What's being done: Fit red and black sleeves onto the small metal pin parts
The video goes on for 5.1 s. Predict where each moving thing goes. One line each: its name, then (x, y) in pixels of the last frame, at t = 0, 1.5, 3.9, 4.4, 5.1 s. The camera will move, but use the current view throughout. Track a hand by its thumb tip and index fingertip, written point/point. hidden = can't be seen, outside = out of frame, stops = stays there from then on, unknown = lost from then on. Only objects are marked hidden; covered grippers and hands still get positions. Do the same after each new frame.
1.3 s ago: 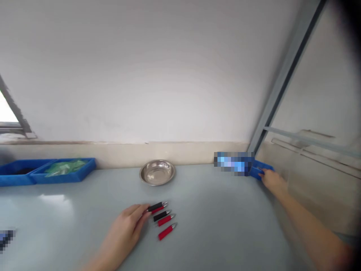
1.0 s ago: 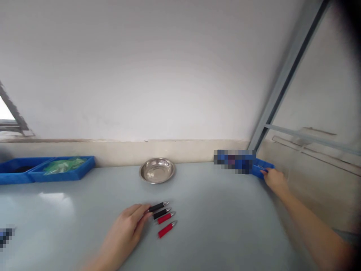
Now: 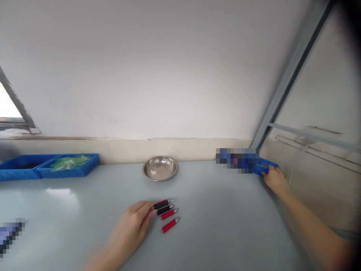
right hand: (264, 171)/(267, 166) (166, 200)/(171, 216) unknown

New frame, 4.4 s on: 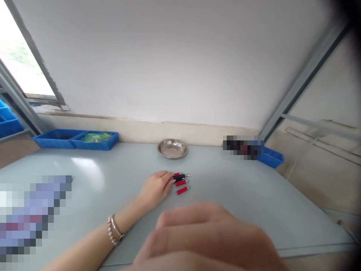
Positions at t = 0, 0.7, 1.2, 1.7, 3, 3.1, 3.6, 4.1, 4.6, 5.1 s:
left hand: (174, 179)/(178, 178) (172, 177)/(174, 178) (171, 177)/(173, 177) (172, 178)/(174, 177) (173, 177)/(173, 176) (173, 176)/(173, 176) (172, 175)/(173, 176) (172, 175)/(173, 176) (172, 174)/(173, 178) (172, 174)/(171, 180)

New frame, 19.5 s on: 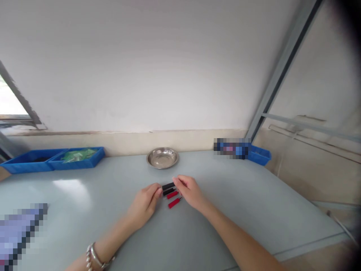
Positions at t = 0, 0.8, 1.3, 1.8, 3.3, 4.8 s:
right hand: (174, 179)/(181, 190) (174, 179)/(182, 190) (175, 179)/(182, 190) (175, 178)/(180, 189) (175, 178)/(181, 189) (174, 178)/(176, 185)

